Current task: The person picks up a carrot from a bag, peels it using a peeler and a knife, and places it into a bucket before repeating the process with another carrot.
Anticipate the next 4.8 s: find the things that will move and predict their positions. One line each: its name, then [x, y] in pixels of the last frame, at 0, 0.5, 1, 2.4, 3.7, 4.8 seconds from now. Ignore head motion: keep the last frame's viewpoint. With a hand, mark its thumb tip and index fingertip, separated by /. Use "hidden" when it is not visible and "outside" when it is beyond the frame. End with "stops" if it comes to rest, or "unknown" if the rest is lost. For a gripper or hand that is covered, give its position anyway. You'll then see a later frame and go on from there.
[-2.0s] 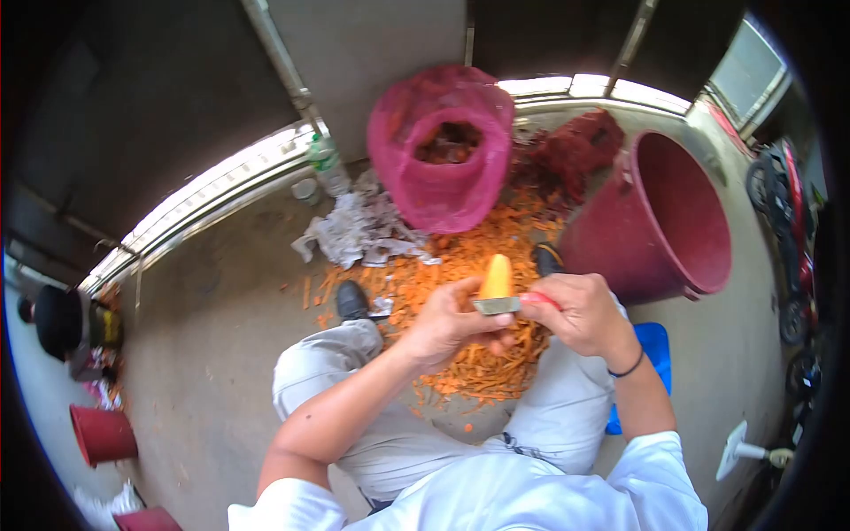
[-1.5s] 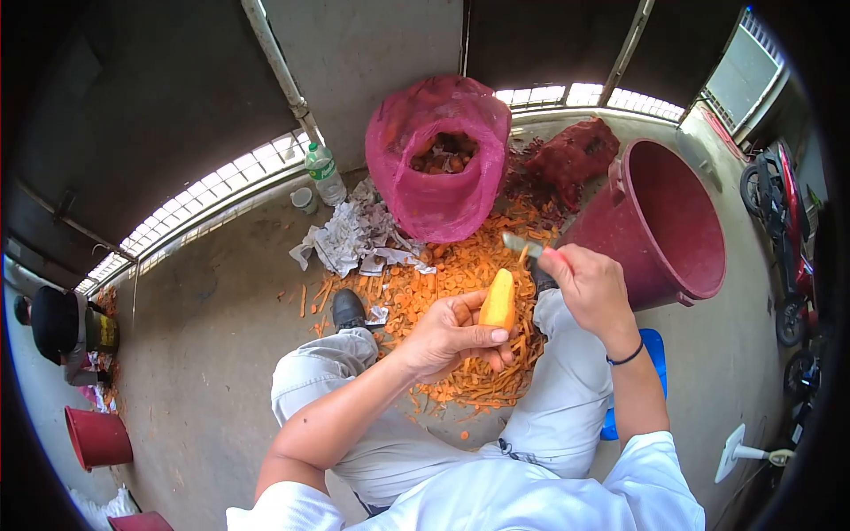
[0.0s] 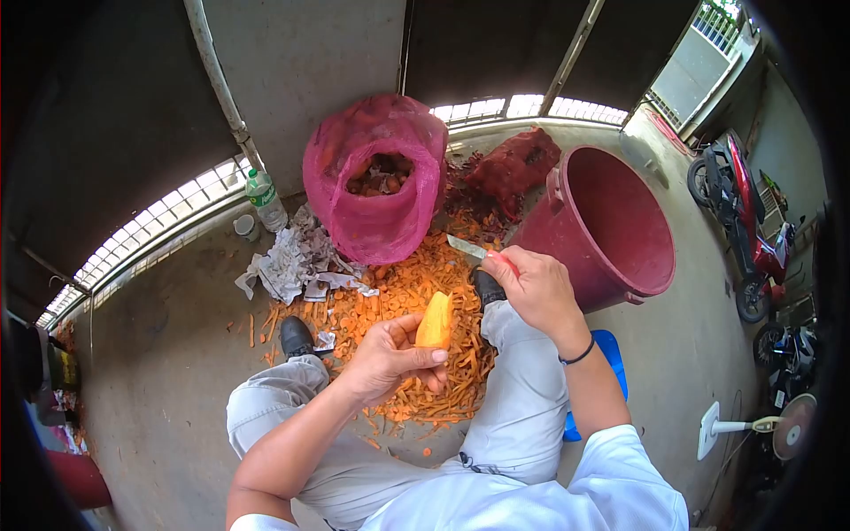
red-handled knife: [487, 256] [470, 300] [456, 312] [460, 310] [447, 327] [481, 272]
left hand: [444, 353]/[447, 332] [442, 350]/[442, 326] [441, 350]/[445, 329] [444, 343]/[422, 318] stops
right hand: [486, 270]/[500, 273] [477, 295]/[494, 297] [461, 320]/[483, 319] [461, 329]/[479, 320] [460, 336]/[472, 332] [488, 284]/[497, 282]

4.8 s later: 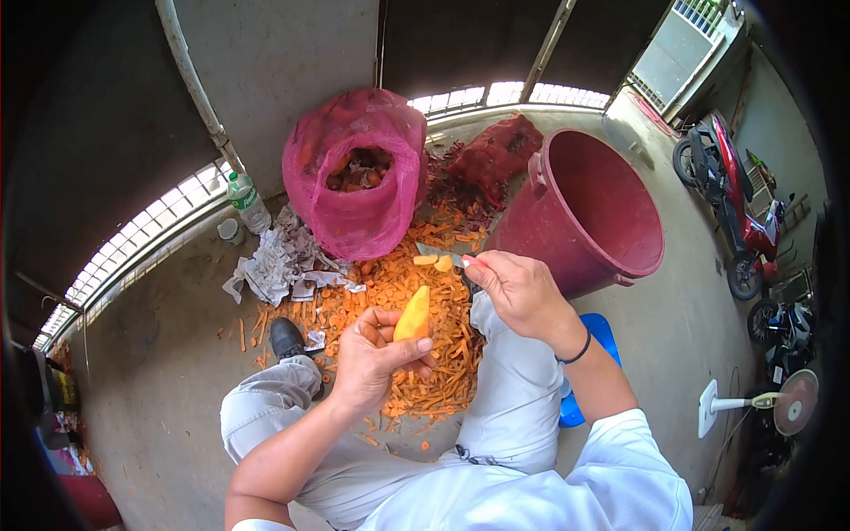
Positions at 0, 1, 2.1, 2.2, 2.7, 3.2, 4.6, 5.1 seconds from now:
peeled carrot: [413, 317] [421, 325] [412, 308] [410, 310] [404, 311] [406, 312] [394, 334] [392, 317]
red-handled knife: [462, 262] [458, 309] [444, 316] [441, 322] [433, 327] [437, 323] [434, 321] [441, 316]
left hand: [425, 341]/[406, 317] [426, 346]/[407, 304] [413, 330]/[403, 289] [412, 332]/[402, 296] [411, 334]/[383, 304] [403, 337]/[390, 308] [420, 346]/[410, 344] [428, 334]/[412, 323]
right hand: [469, 273]/[479, 271] [440, 341]/[432, 307] [452, 332]/[456, 311] [448, 338]/[453, 316] [441, 346]/[450, 323] [444, 347]/[452, 321] [449, 337]/[454, 322] [451, 333]/[454, 315]

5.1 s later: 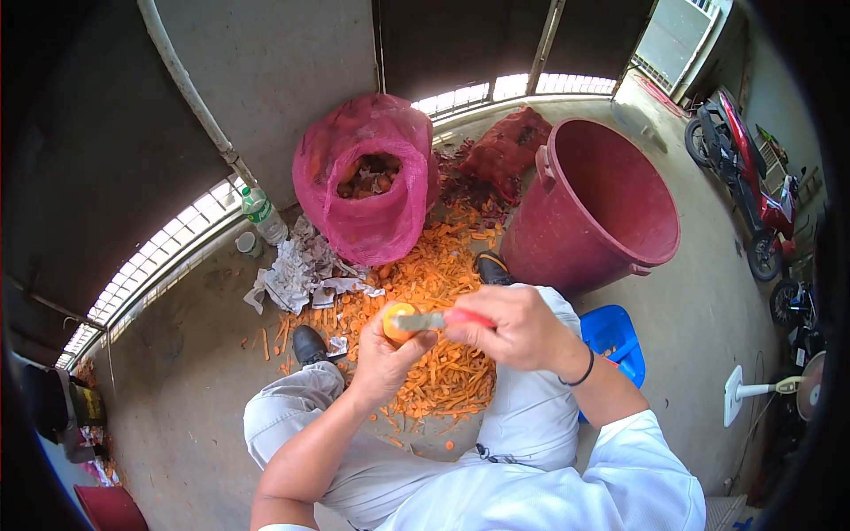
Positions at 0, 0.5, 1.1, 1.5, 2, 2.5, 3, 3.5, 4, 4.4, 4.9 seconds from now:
peeled carrot: [400, 321] [397, 332] [410, 338] [412, 340] [416, 323] [430, 317] [413, 322] [397, 321] [413, 330] [410, 326] [398, 322]
red-handled knife: [445, 319] [438, 332] [435, 349] [461, 302] [467, 310] [485, 294] [518, 264] [468, 280] [437, 325] [479, 271] [455, 288]
left hand: [435, 337]/[420, 326] [427, 331]/[409, 323] [438, 346]/[419, 331] [434, 336]/[419, 330] [434, 333]/[408, 301] [419, 318]/[426, 298] [390, 304]/[417, 285] [374, 301]/[407, 317] [396, 308]/[415, 317] [392, 301]/[420, 315] [378, 299]/[409, 308]
right hand: [454, 336]/[458, 317] [446, 350]/[461, 333] [449, 367]/[457, 343] [465, 320]/[477, 304] [434, 349]/[429, 312] [450, 311]/[454, 290] [504, 258]/[501, 276] [469, 288]/[465, 301] [441, 339]/[459, 331] [480, 274]/[487, 293] [457, 299]/[453, 305]

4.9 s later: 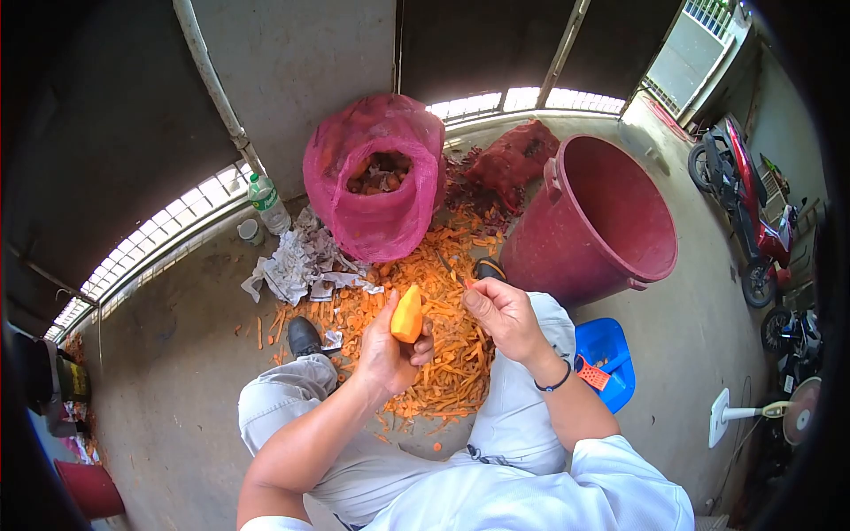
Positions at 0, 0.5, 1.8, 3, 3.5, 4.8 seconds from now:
peeled carrot: [406, 315] [412, 311] [418, 323] [425, 304] [416, 310] [433, 314]
red-handled knife: [466, 284] [444, 331] [467, 305] [470, 293] [441, 331] [497, 269]
left hand: [389, 290]/[419, 302] [393, 282]/[432, 291] [403, 290]/[423, 297] [405, 292]/[430, 297] [394, 292]/[419, 309] [415, 310]/[434, 293]
right hand: [468, 294]/[462, 301] [445, 348]/[458, 328] [468, 316]/[480, 307] [448, 322]/[434, 293] [441, 346]/[456, 332] [492, 280]/[477, 283]

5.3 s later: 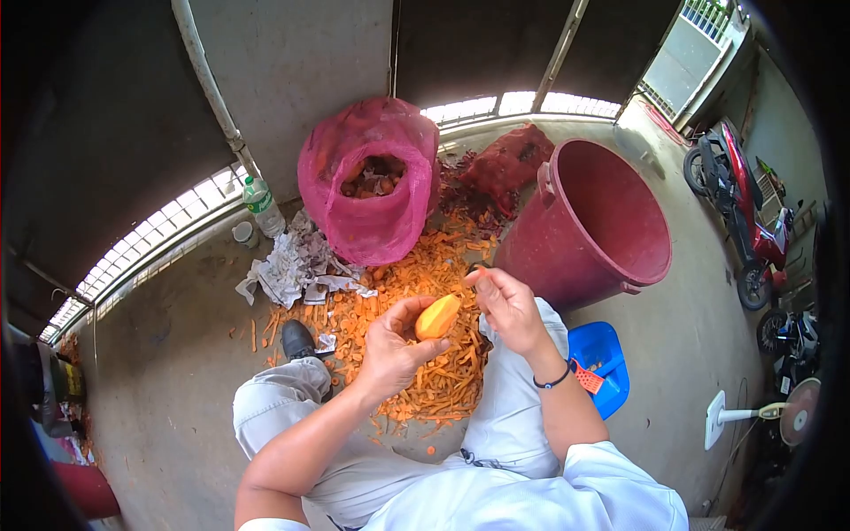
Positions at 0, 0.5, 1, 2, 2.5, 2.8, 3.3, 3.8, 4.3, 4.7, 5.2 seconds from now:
peeled carrot: [437, 317] [443, 320] [559, 253] hidden hidden hidden hidden hidden hidden hidden hidden
red-handled knife: [478, 273] [482, 287] [606, 258] [651, 268] [597, 350] [597, 352] hidden hidden hidden hidden hidden
orange peeler: [586, 378] [586, 378] [586, 378] [586, 378] [586, 378] [584, 374] [492, 220] [459, 248] [466, 246] [470, 244] [488, 225]
left hand: [450, 345]/[435, 299] [443, 344]/[432, 309] [409, 292]/[405, 303] [453, 314]/[448, 303] [443, 313]/[436, 304] [424, 314]/[413, 303] [378, 221]/[375, 219] [372, 196]/[370, 185] [372, 198]/[373, 178] [374, 172]/[366, 159] [366, 169]/[389, 167]
right hand: [483, 277]/[472, 282] [469, 307]/[457, 293] [567, 274]/[575, 246] [643, 268]/[649, 271] [590, 367]/[602, 353] [581, 385]/[587, 372] [500, 232]/[498, 219] [471, 256]/[475, 250] [478, 256]/[483, 248] [478, 256]/[483, 248] [486, 239]/[487, 230]

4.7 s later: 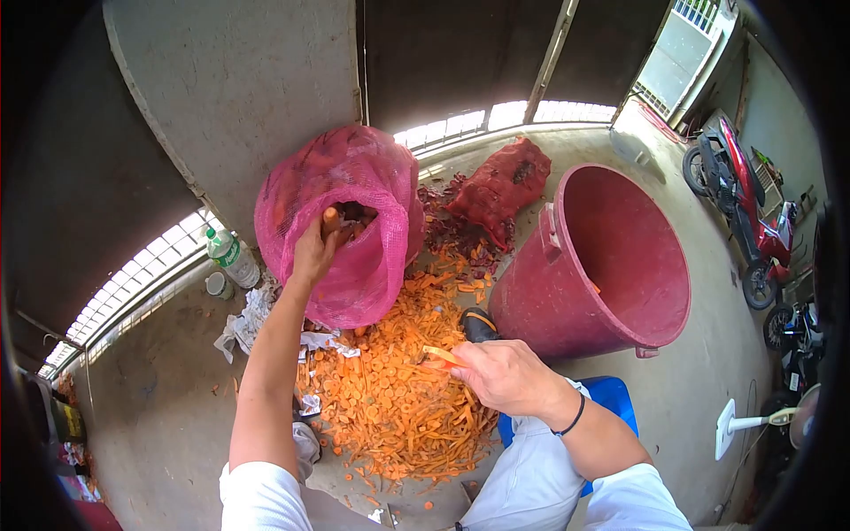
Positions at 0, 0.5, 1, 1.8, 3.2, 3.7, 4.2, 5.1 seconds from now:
orange peeler: [448, 358] [472, 324] [414, 366] [443, 280] [475, 298] [448, 304] [451, 315] [448, 319]
unpeeled carrot: [329, 222] [326, 259] [293, 373] [400, 330] [338, 366] [351, 338] [409, 378] [388, 375]
left hand: [334, 232]/[325, 215] [310, 248]/[341, 242] [266, 355]/[304, 353] [410, 348]/[397, 326] [322, 346]/[321, 341] [358, 350]/[351, 345] [416, 395]/[415, 384] [391, 382]/[379, 378]
right hand: [459, 372]/[466, 362] [470, 346]/[472, 330] [425, 396]/[411, 354] [451, 274]/[448, 272] [488, 299]/[485, 288] [459, 304]/[456, 292] [464, 317]/[462, 305] [461, 320]/[458, 309]

